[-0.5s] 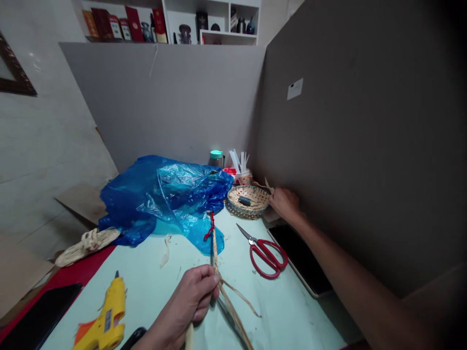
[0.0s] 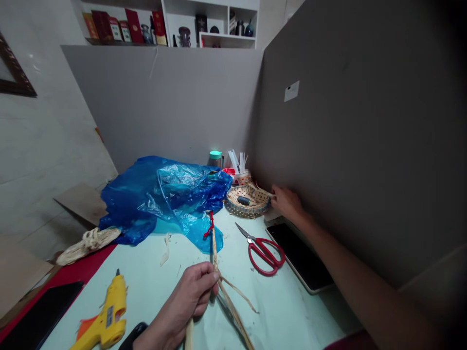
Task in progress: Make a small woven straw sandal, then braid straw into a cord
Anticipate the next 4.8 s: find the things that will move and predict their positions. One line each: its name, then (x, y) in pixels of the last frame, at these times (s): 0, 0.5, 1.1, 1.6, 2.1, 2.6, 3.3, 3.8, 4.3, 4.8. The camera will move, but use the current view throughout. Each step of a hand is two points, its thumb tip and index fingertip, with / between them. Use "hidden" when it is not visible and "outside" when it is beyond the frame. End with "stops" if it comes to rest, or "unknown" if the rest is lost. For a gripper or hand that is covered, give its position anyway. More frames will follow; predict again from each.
loose straw strip: (273, 195) (280, 185) (249, 267) (239, 309) (241, 308) (242, 302) hidden hidden hidden hidden
left hand: (223, 270)/(216, 283) (224, 270)/(216, 284) (226, 272)/(222, 277) (225, 275)/(224, 279) (226, 276)/(227, 276) (226, 278)/(227, 279) (225, 280)/(227, 278) (226, 280)/(228, 276) (224, 272)/(222, 281) (225, 273)/(222, 279)
right hand: (270, 197)/(273, 193) (269, 192)/(269, 192) (249, 268)/(246, 283) (239, 305)/(264, 337) (244, 299)/(242, 303) (260, 309)/(250, 307) (235, 289)/(238, 305) (234, 285)/(236, 301) (234, 289)/(237, 304) (229, 284)/(235, 307)

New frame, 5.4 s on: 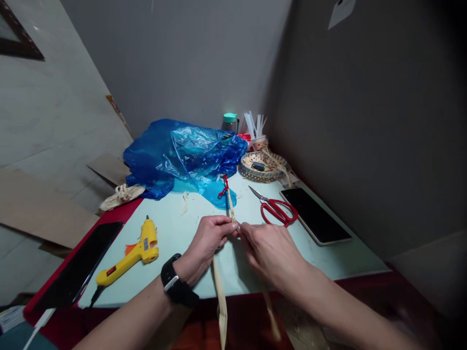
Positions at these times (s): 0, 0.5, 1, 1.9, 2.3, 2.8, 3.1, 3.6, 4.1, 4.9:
left hand: (242, 225)/(239, 230) (236, 226)/(235, 230) (233, 228)/(230, 223) (230, 245)/(238, 239) (228, 237)/(231, 245) (236, 230)/(234, 230) (237, 231)/(233, 240) (236, 232)/(232, 242) (234, 229)/(226, 241) (224, 233)/(225, 249)
right hand: (249, 236)/(246, 239) (231, 242)/(228, 239) (226, 225)/(228, 237) (230, 225)/(224, 236) (232, 224)/(230, 233) (233, 228)/(236, 237) (234, 228)/(231, 227) (243, 235)/(244, 243) (240, 256)/(227, 247) (227, 231)/(233, 248)

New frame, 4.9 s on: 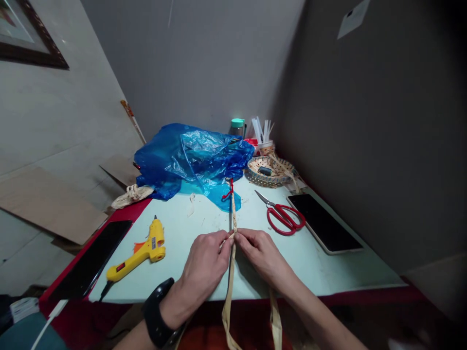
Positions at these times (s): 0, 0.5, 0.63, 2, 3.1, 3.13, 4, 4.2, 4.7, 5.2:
left hand: (230, 236)/(231, 252) (237, 266)/(248, 259) (243, 257)/(243, 256) (242, 238)/(247, 239) (236, 244)/(235, 228) (234, 243)/(235, 232) (234, 237)/(236, 231) (243, 240)/(246, 248) (243, 244)/(239, 251) (240, 244)/(243, 251)
right hand: (234, 234)/(239, 251) (235, 235)/(229, 243) (236, 234)/(232, 244) (249, 261)/(238, 259) (234, 238)/(238, 255) (234, 238)/(239, 255) (237, 241)/(238, 263) (237, 242)/(234, 262) (237, 246)/(239, 259) (244, 272)/(231, 260)

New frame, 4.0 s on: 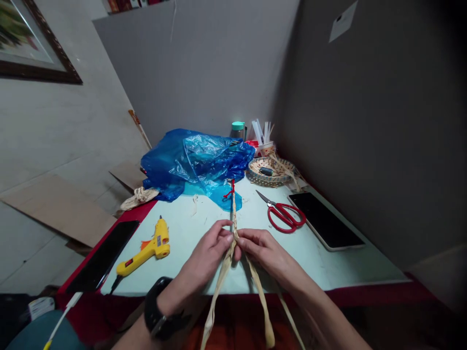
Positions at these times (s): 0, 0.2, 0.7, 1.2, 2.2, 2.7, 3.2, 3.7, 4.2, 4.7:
left hand: (232, 233)/(235, 228) (241, 236)/(244, 244) (242, 240)/(238, 247) (239, 240)/(242, 247) (229, 242)/(229, 253) (231, 275)/(244, 254) (230, 242)/(233, 244) (243, 247)/(242, 257) (243, 247)/(236, 264) (240, 247)/(238, 257)
right hand: (236, 237)/(236, 258) (235, 238)/(233, 258) (236, 242)/(238, 255) (243, 267)/(230, 257) (234, 239)/(235, 253) (236, 238)/(242, 254) (238, 241)/(236, 251) (241, 245)/(240, 257) (253, 265)/(245, 271) (242, 262)/(242, 264)

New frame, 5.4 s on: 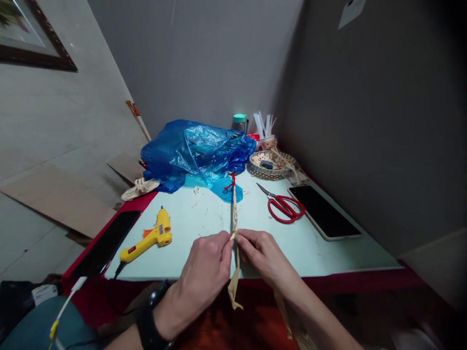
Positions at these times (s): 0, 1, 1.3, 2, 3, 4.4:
left hand: (233, 239)/(230, 257) (248, 231)/(248, 237) (246, 235)/(248, 241) (246, 238)/(248, 248) (240, 241)/(237, 244) (253, 236)/(250, 245)
right hand: (234, 234)/(242, 253) (241, 233)/(245, 254) (239, 238)/(235, 254) (257, 263)/(243, 258) (235, 233)/(237, 257) (242, 239)/(228, 247)

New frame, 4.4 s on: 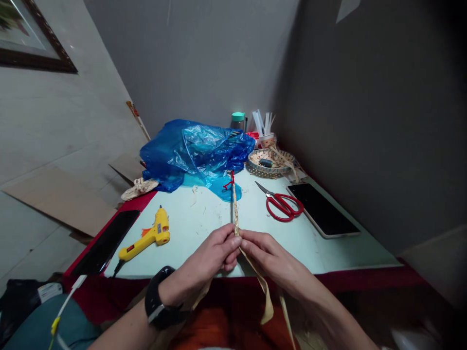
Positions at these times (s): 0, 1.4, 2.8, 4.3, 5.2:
left hand: (249, 235)/(246, 243) (240, 241)/(244, 260) (240, 238)/(238, 235) (238, 250)/(234, 240) (244, 291)/(256, 280)
right hand: (238, 237)/(223, 245) (235, 237)/(236, 253) (241, 239)/(237, 261) (235, 241)/(230, 250) (236, 245)/(236, 260)

